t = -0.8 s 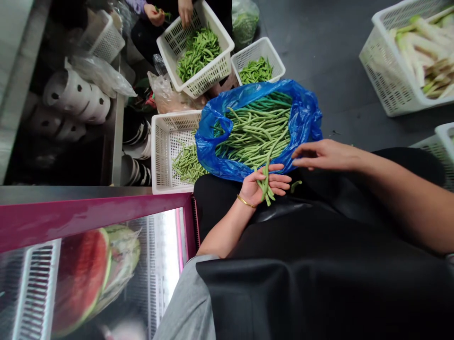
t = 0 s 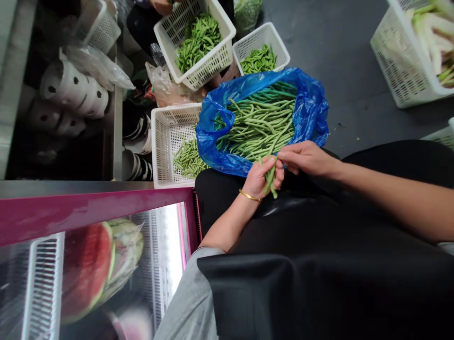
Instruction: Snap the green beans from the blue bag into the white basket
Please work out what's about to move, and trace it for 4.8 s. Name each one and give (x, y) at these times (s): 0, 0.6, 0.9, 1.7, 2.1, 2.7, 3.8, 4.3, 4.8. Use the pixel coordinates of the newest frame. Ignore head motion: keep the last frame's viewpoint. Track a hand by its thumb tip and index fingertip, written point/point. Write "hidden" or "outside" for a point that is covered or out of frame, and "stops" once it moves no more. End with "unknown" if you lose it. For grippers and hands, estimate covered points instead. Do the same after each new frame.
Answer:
bunch of green beans: (270, 178) (265, 172) (263, 169) (248, 175) (272, 177) (262, 173) (272, 187) (267, 176) (279, 183)
long green bean: hidden hidden hidden hidden (275, 154) (269, 163) (293, 169) (305, 175) (300, 178)
left hand: (276, 157)/(280, 167) (262, 151)/(266, 156) (259, 150)/(260, 156) (250, 152)/(249, 166) (285, 159)/(286, 160) (269, 153)/(265, 158) (292, 172)/(287, 180) (288, 175)/(287, 169) (302, 184)/(287, 184)
right hand: (275, 158)/(284, 168) (311, 194)/(315, 186) (268, 173)/(276, 182) (265, 141)/(264, 143) (289, 197)/(277, 197) (295, 155)/(302, 171) (287, 176)/(289, 177) (298, 203)/(309, 205) (309, 176)/(315, 173)

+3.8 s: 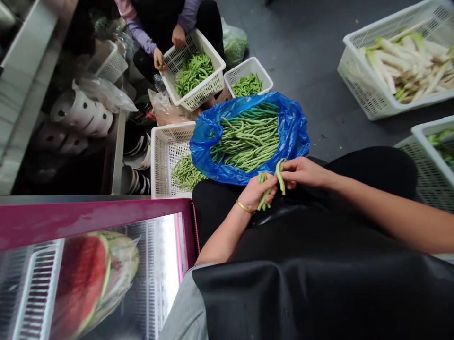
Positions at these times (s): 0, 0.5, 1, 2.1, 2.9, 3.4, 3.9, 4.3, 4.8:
bunch of green beans: (264, 192) (259, 182) (269, 188) (265, 188) (245, 175) (249, 174) (260, 174) (257, 171) (249, 167)
long green bean: (280, 175) (291, 179) (287, 183) hidden hidden hidden hidden hidden hidden
long green bean: hidden hidden hidden hidden (248, 113) (262, 79) hidden hidden hidden
left hand: (279, 177)/(277, 185) (276, 179)/(277, 176) (289, 187)/(278, 189) (273, 172)/(272, 177) (253, 161)/(250, 166) (255, 160)/(254, 160) (269, 176)/(269, 173) (267, 172)/(266, 171) (254, 152)/(254, 151)
right hand: (275, 181)/(278, 183) (287, 204)/(298, 206) (295, 180)/(302, 177) (280, 202)/(290, 208) (262, 127)/(263, 127) (264, 102)/(262, 104) unknown

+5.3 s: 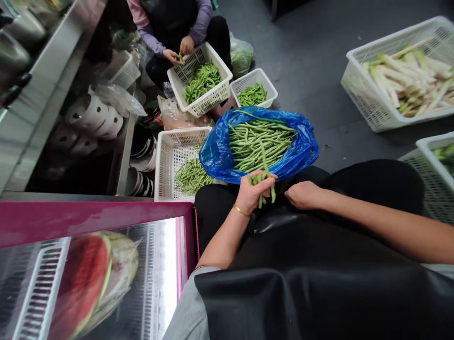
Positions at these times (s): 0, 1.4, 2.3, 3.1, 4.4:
bunch of green beans: (261, 187) (274, 196) (255, 176) (260, 192) hidden
long green bean: hidden hidden (260, 161) (288, 164) hidden
left hand: (275, 179)/(274, 178) (291, 197)/(283, 192) (258, 159)/(260, 160) (267, 178)/(269, 182) (198, 156)/(182, 145)
right hand: (284, 200)/(286, 198) (290, 180)/(295, 195) (272, 164)/(276, 167) (284, 160)/(285, 165) (286, 139)/(289, 139)

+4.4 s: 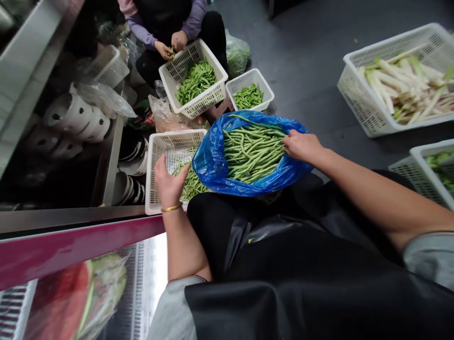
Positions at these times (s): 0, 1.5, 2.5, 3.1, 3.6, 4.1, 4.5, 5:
bunch of long green beans: hidden (270, 183) (273, 178) (282, 204) (271, 206) (278, 214) (275, 222) (270, 209)
left hand: (190, 168)/(173, 155) (277, 183)/(277, 183) (266, 185)/(264, 193) (286, 206)/(285, 208) (274, 194)/(271, 200) (291, 224)/(283, 217) (292, 233)/(289, 227) (285, 204)/(278, 200)
right hand: (283, 148)/(286, 147) (302, 178)/(302, 189) (263, 197)/(269, 200) (276, 183)/(282, 185) (267, 200)/(277, 197) (283, 213)/(296, 215) (287, 222)/(295, 225) (281, 194)/(286, 202)

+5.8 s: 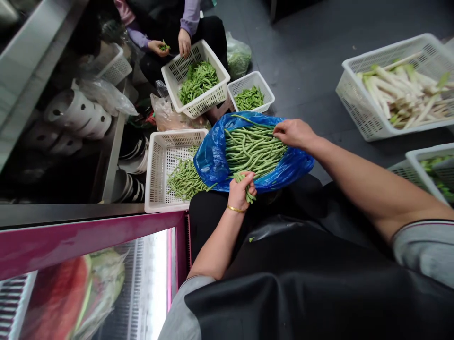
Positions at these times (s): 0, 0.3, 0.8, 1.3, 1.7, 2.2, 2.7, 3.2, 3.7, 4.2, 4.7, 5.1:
bunch of long green beans: (245, 187) (245, 193) (248, 189) (240, 195) (255, 199) (258, 201) (259, 197) (262, 200) (262, 204) (268, 207) (267, 206) (256, 201)
long green bean: hidden hidden (256, 176) (264, 175) (265, 188) (272, 197) (275, 199) (273, 205) (285, 192) (274, 193) (277, 197) hidden
left hand: (255, 174)/(252, 176) (256, 179)/(249, 183) (257, 176)/(255, 173) (248, 184)/(247, 186) (272, 198)/(266, 198) (271, 198)/(267, 198) (271, 185)/(266, 186) (267, 183)/(262, 185) (276, 196)/(272, 197) (280, 196)/(271, 196) (282, 202)/(274, 201) (264, 189)/(257, 186)
right hand: (278, 133)/(275, 133) (286, 149)/(284, 147) (261, 182)/(265, 186) (274, 178)/(273, 184) (266, 183)/(268, 188) (279, 163)/(284, 178) (291, 207)/(294, 212) (283, 215)/(285, 222) (287, 199)/(285, 199) (276, 203)/(287, 205) (277, 201)/(283, 208) (278, 202)/(281, 199)

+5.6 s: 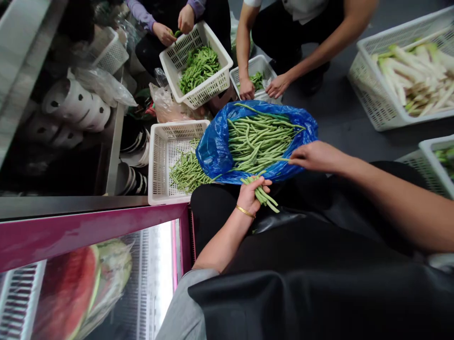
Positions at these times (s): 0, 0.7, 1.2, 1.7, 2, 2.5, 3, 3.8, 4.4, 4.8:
bunch of long green beans: (261, 194) (271, 205) (268, 201) (269, 210) (268, 209) (261, 203) hidden hidden hidden hidden
long green bean: (278, 161) (300, 174) (283, 186) (287, 197) (284, 193) hidden hidden hidden hidden hidden
long green bean: hidden hidden hidden hidden hidden hidden hidden (287, 184) (291, 191) (286, 195)
left hand: (265, 178)/(262, 179) (280, 191)/(279, 191) (283, 195)/(275, 190) (286, 207)/(277, 200) (284, 205)/(277, 199) (266, 189)/(261, 188) (189, 161)/(170, 151) (300, 197)/(300, 202) (271, 180)/(274, 188) (289, 194)/(287, 199)
right hand: (285, 162)/(287, 164) (294, 184)/(285, 181) (279, 195)/(283, 194) (297, 186)/(304, 194) (294, 198)/(285, 194) (271, 206)/(262, 206) (264, 142)/(264, 142) (293, 188)/(281, 182) (278, 197)/(278, 198) (290, 196)/(297, 196)

